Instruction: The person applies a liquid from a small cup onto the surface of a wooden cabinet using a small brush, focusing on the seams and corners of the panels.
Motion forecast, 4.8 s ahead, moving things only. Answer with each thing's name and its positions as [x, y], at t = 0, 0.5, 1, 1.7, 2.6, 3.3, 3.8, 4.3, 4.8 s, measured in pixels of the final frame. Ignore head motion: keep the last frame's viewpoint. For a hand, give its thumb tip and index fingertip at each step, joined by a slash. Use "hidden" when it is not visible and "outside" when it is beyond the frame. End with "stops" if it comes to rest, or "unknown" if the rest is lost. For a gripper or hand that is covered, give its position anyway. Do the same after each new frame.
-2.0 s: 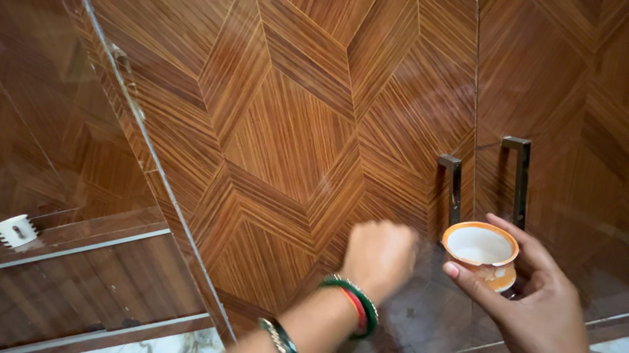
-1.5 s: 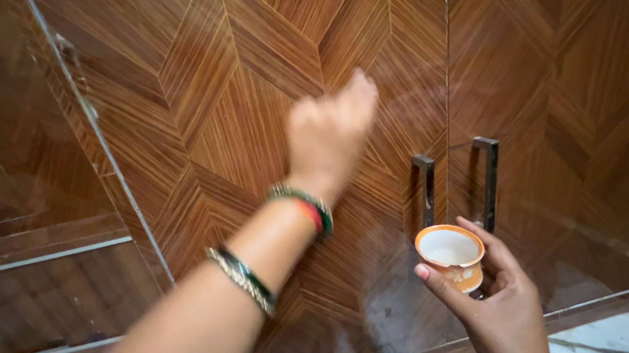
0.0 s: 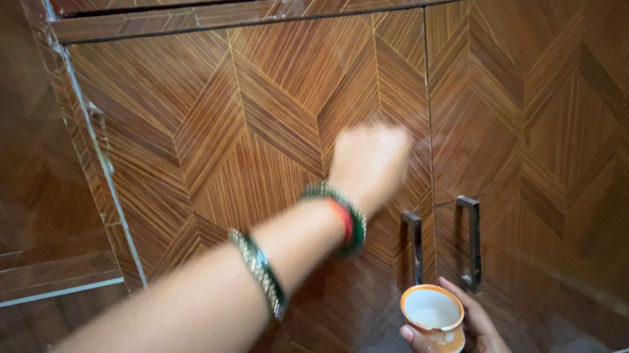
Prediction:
small orange and white cup: [433, 318] [445, 321] [418, 328] [366, 351] [267, 288] [226, 287] [225, 283] [205, 279] [286, 276]
small black brush: hidden hidden [398, 298] [362, 352] [304, 286] [319, 216] [207, 125] [191, 213] [103, 96]
left hand: [393, 153]/[391, 160] [414, 218]/[411, 219] [397, 304]/[395, 299] outside/[346, 322] [247, 319]/[252, 266] [225, 306]/[233, 262] [223, 298]/[239, 255] [200, 293]/[218, 251] [281, 279]/[262, 253]
right hand: [412, 324]/[446, 285] [422, 331]/[456, 290] [394, 341]/[424, 295] [385, 351]/[388, 333] [304, 305]/[297, 297] [314, 224]/[319, 211] [205, 135]/[208, 125] [187, 218]/[189, 207] [108, 98]/[101, 94]

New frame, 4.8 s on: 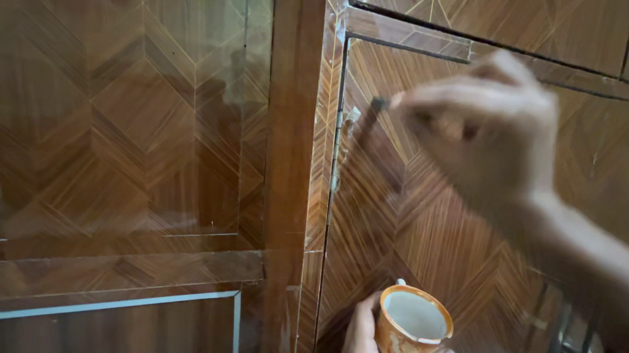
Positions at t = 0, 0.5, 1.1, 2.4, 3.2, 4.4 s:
small orange and white cup: [413, 322] [405, 321] [399, 324] outside outside outside
small black brush: [403, 108] [387, 216] [417, 184] [444, 125] [426, 159] [417, 241]
left hand: [400, 323]/[381, 291] [439, 349]/[386, 291] [438, 347]/[386, 295] outside/[414, 324] outside/[409, 333] outside/[419, 340]
right hand: [406, 112]/[405, 106] [385, 233]/[379, 228] [417, 195]/[408, 181] [436, 146]/[445, 140] [420, 178]/[418, 166] [416, 252]/[412, 239]

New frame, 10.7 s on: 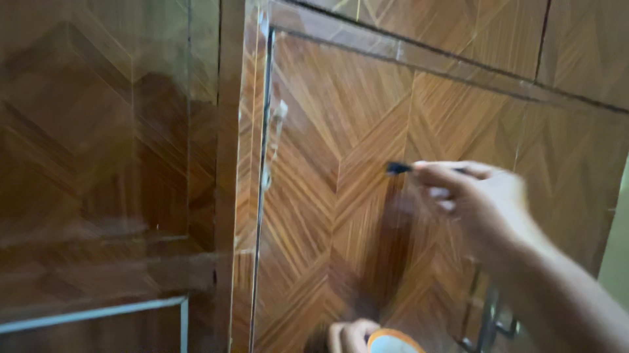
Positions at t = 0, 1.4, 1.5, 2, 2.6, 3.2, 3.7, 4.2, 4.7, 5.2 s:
small orange and white cup: hidden [378, 352] [376, 352] [384, 352] outside [402, 294] [415, 112] [363, 41] [366, 42] [362, 49]
small black brush: [421, 169] [454, 208] [425, 205] [441, 187] [360, 206] [421, 145] [473, 97] outside [478, 65] [379, 6]
right hand: [423, 173]/[422, 175] [446, 206]/[450, 204] [414, 200]/[419, 198] [429, 187]/[433, 183] [359, 203]/[363, 203] [422, 145]/[425, 145] [470, 95]/[472, 98] outside [472, 63]/[471, 69] [377, 2]/[380, 12]

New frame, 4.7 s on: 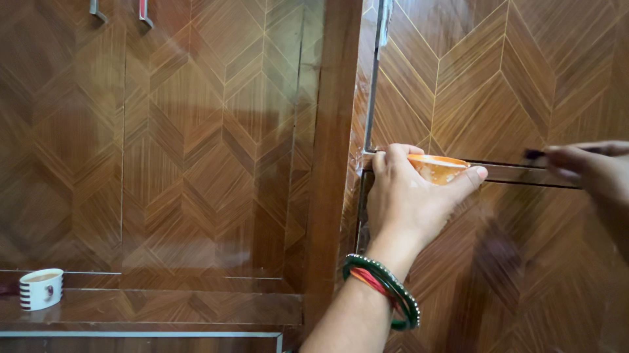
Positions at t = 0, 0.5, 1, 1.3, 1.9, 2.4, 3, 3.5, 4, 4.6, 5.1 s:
small orange and white cup: [438, 169] [435, 175] [434, 180] [434, 182] [431, 182] [433, 184] [432, 186] stops
small black brush: [560, 153] [451, 129] [599, 156] [580, 155] [560, 146] [577, 135] [572, 154] [569, 159] [536, 164] [556, 169] [568, 175]
left hand: [483, 174]/[413, 155] [478, 185]/[415, 157] [477, 191]/[417, 163] [477, 193]/[417, 163] [472, 193]/[415, 164] [474, 195]/[419, 165] [475, 197]/[419, 165] stops
right hand: [552, 152]/[553, 154] [449, 129]/[452, 131] [592, 157]/[603, 160] [560, 152]/[573, 152] [558, 148]/[560, 146] [559, 135]/[566, 135] [567, 156]/[572, 153] [557, 160]/[565, 157] [536, 165]/[536, 164] [549, 167]/[555, 162] [564, 174]/[567, 173]

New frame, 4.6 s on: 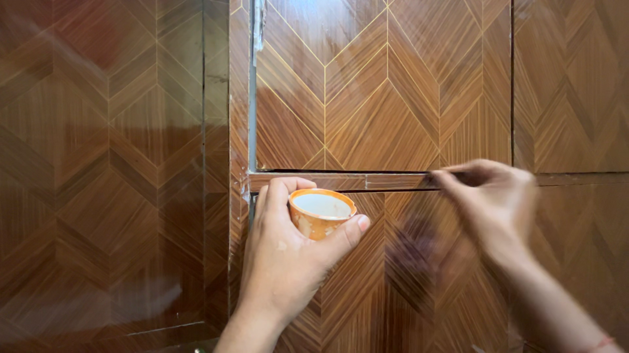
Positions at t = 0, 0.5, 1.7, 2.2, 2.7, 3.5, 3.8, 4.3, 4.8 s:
small orange and white cup: [321, 213] [320, 213] [364, 12] [346, 27] [345, 33] stops
small black brush: [448, 176] [460, 181] [431, 60] [420, 99] [497, 125] [493, 147] [492, 161] [334, 177] [512, 181]
left hand: [363, 222]/[308, 191] [362, 223]/[308, 188] [406, 8]/[338, 19] [384, 14]/[310, 26] [385, 26]/[312, 29] [386, 29]/[310, 27] [386, 33]/[312, 30] stops
right hand: [442, 175]/[447, 170] [456, 180]/[459, 179] [428, 56]/[432, 59] [421, 98]/[420, 100] [485, 127]/[491, 129] [490, 148]/[494, 149] [487, 163]/[493, 165] [331, 174]/[334, 178] [504, 182]/[509, 186]

